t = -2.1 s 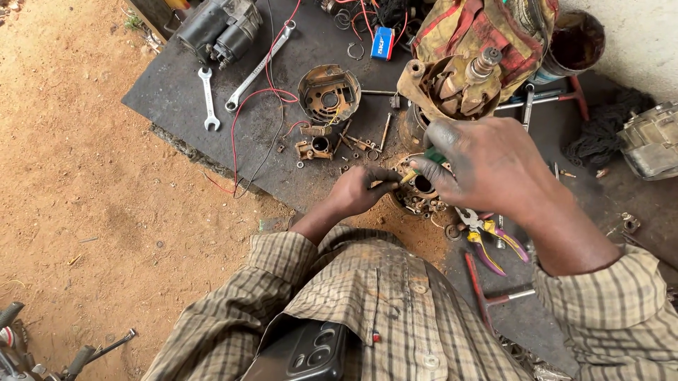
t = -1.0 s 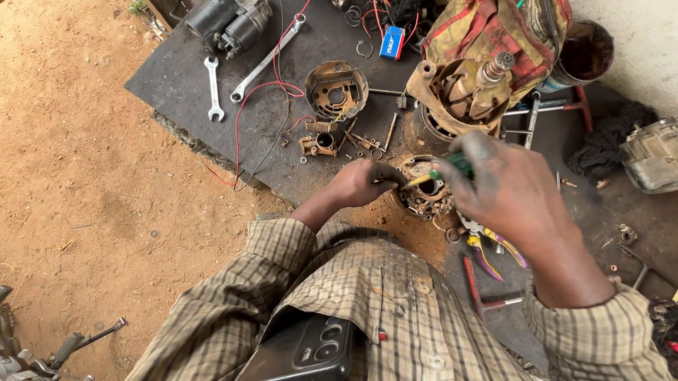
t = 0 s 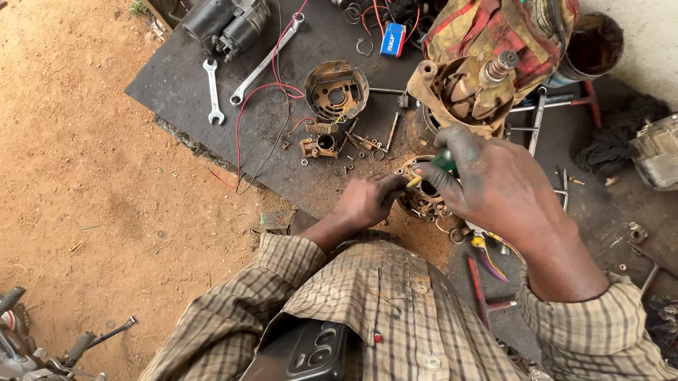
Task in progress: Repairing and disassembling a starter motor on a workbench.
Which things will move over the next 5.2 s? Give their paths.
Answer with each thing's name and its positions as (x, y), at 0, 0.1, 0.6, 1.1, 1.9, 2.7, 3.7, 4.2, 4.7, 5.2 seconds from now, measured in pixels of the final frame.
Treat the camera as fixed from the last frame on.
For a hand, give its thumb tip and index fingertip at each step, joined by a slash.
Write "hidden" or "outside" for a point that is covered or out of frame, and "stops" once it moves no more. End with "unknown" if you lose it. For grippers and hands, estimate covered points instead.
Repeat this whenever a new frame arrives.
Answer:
green-handled screwdriver: (434, 168) (434, 168) (439, 146) (436, 173) (438, 175) (444, 177) (428, 168) (428, 176) (423, 174) (576, 194)
round cast metal end housing: (423, 187) (423, 187) (432, 191) (432, 191) (439, 189) stops
left hand: (400, 192)/(403, 183) (402, 190)/(404, 182) (428, 189)/(438, 152) (444, 193)/(440, 139) (411, 192)/(415, 177) (415, 193)/(412, 181) (411, 196)/(406, 179) (410, 197)/(406, 177) (404, 196)/(403, 183) (400, 193)/(402, 189)
right hand: (425, 171)/(446, 142) (423, 173)/(447, 145) (460, 182)/(432, 168) (448, 189)/(443, 144) (402, 189)/(456, 138) (411, 189)/(419, 172) (408, 187)/(414, 165) (407, 191)/(415, 178) (409, 191)/(412, 176) (531, 196)/(546, 186)

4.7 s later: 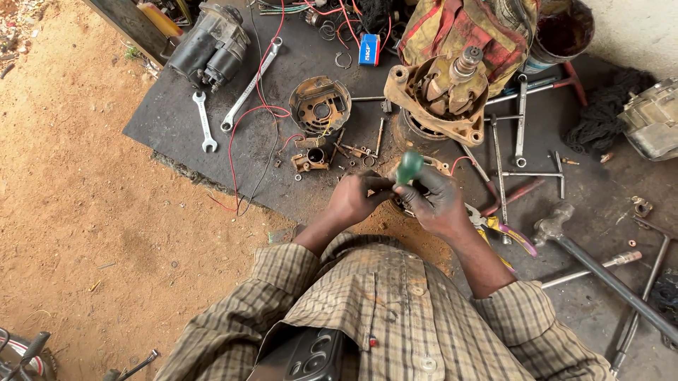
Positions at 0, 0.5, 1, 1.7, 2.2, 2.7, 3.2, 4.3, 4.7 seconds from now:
green-handled screwdriver: (406, 173) (558, 171) (542, 185) (439, 167) (431, 164) (403, 169) (402, 161) (549, 172) (528, 185)
left hand: (394, 196)/(392, 183) (389, 193)/(392, 189) (389, 193)/(386, 192) (389, 196)/(388, 186) (391, 198)/(391, 189) (397, 202)/(398, 179) (407, 193)/(402, 166) (391, 191)/(388, 187) (378, 202)/(381, 185)
right hand: (394, 191)/(395, 176) (515, 179)/(528, 168) (519, 204)/(527, 204) (415, 178)/(414, 168) (415, 181)/(409, 172) (399, 186)/(392, 163) (400, 185)/(401, 167) (522, 205)/(531, 194) (445, 221)/(472, 181)

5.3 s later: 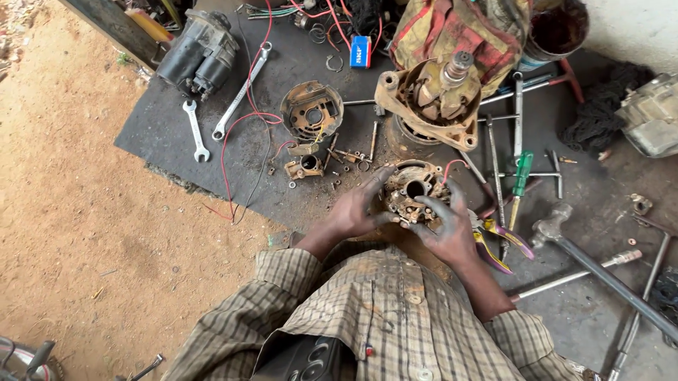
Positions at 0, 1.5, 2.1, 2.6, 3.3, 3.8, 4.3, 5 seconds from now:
horseshoe-shaped rectifier plate: (422, 210) (481, 205) (494, 203) (431, 202) (427, 203) (426, 182) (317, 194) (338, 183)
left hand: (394, 221)/(390, 164) (390, 211)/(394, 194) (374, 196)/(375, 194) (422, 217)/(404, 183) (412, 197)/(400, 176) (418, 203)/(407, 172) (319, 200)/(303, 187) (334, 192)/(318, 162)
right hand: (408, 230)/(418, 200) (479, 225)/(492, 194) (510, 215)/(483, 193) (422, 222)/(449, 193) (449, 211)/(458, 198) (454, 207)/(458, 201) (450, 198)/(451, 199) (414, 223)/(419, 213)

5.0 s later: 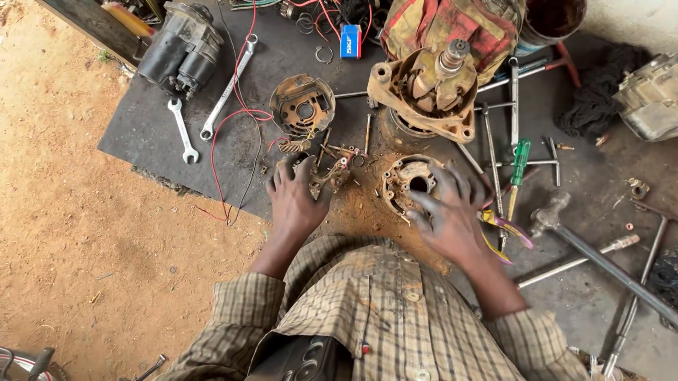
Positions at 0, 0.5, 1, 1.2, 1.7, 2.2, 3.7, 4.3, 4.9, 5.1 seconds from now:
left hand: (326, 187)/(308, 157) (348, 182)/(338, 168) (400, 186)/(363, 160) (397, 199)/(369, 170) (403, 186)/(374, 163) (398, 184)/(375, 159) (404, 184)/(356, 167) (391, 178)/(372, 168) (397, 176)/(381, 156) (401, 192)/(378, 157)
right hand: (409, 215)/(413, 205) (426, 222)/(419, 216) (448, 173)/(454, 173) (446, 189)/(456, 173) (443, 191)/(442, 173) (424, 241)/(419, 214) (422, 179)/(452, 168) (444, 172)/(453, 168) (448, 172)/(445, 171) (447, 196)/(441, 171)

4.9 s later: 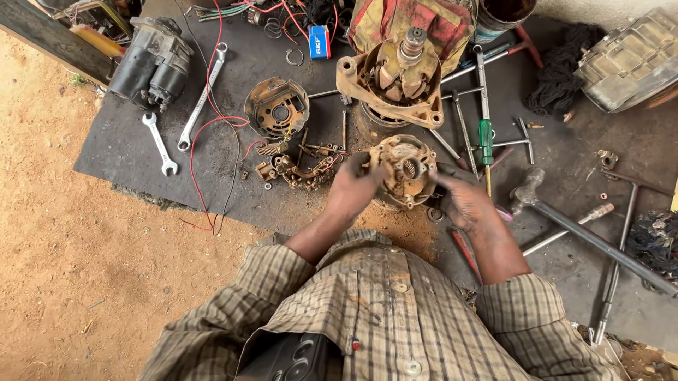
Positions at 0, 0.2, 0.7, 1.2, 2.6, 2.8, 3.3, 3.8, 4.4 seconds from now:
round cast metal end housing: (404, 170) (403, 171) (415, 176) (324, 126) (454, 250) (432, 248) (417, 251) (428, 243) (349, 274)
left hand: (386, 174)/(369, 156) (391, 189)/(366, 157) (400, 192)/(376, 156) (294, 149)/(310, 121) (393, 317)/(389, 265) (346, 329)/(330, 269) (282, 320)/(273, 281) (276, 325)/(265, 284) (269, 319)/(265, 285)
right hand: (435, 168)/(433, 167) (436, 191)/(429, 167) (439, 191)/(434, 160) (520, 166)/(503, 150) (417, 266)/(489, 228) (398, 265)/(442, 224) (399, 265)/(430, 235) (402, 258)/(439, 231) (403, 277)/(356, 235)

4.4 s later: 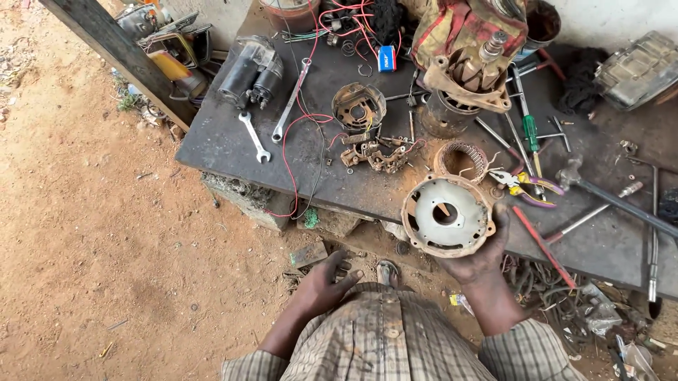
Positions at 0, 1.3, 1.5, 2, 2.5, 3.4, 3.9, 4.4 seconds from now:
horseshoe-shaped rectifier plate: (383, 160) (389, 154) (338, 169) (235, 182) (192, 219) (169, 151) (126, 42) (124, 35)
round cast metal end housing: (447, 216) (415, 176) (415, 176) (415, 176) (415, 176) hidden hidden hidden
thin black test wire: (322, 150) (322, 150) (322, 150) (332, 140) (308, 126) (256, 96) (236, 107) (208, 94)
left hand: (359, 275)/(344, 253) (301, 211)/(302, 214) (286, 165)/(323, 171) (204, 163)/(225, 159) (168, 206)/(189, 197) (150, 137)/(175, 133) (130, 43)/(141, 35) (135, 23)/(160, 31)
right hand: (504, 205)/(450, 184) (392, 171)/(396, 167) (356, 177)/(342, 160) (312, 172)/(311, 168) (319, 209)/(315, 205) (238, 100)/(238, 92) (214, 44)/(214, 38) (187, 41)/(191, 35)

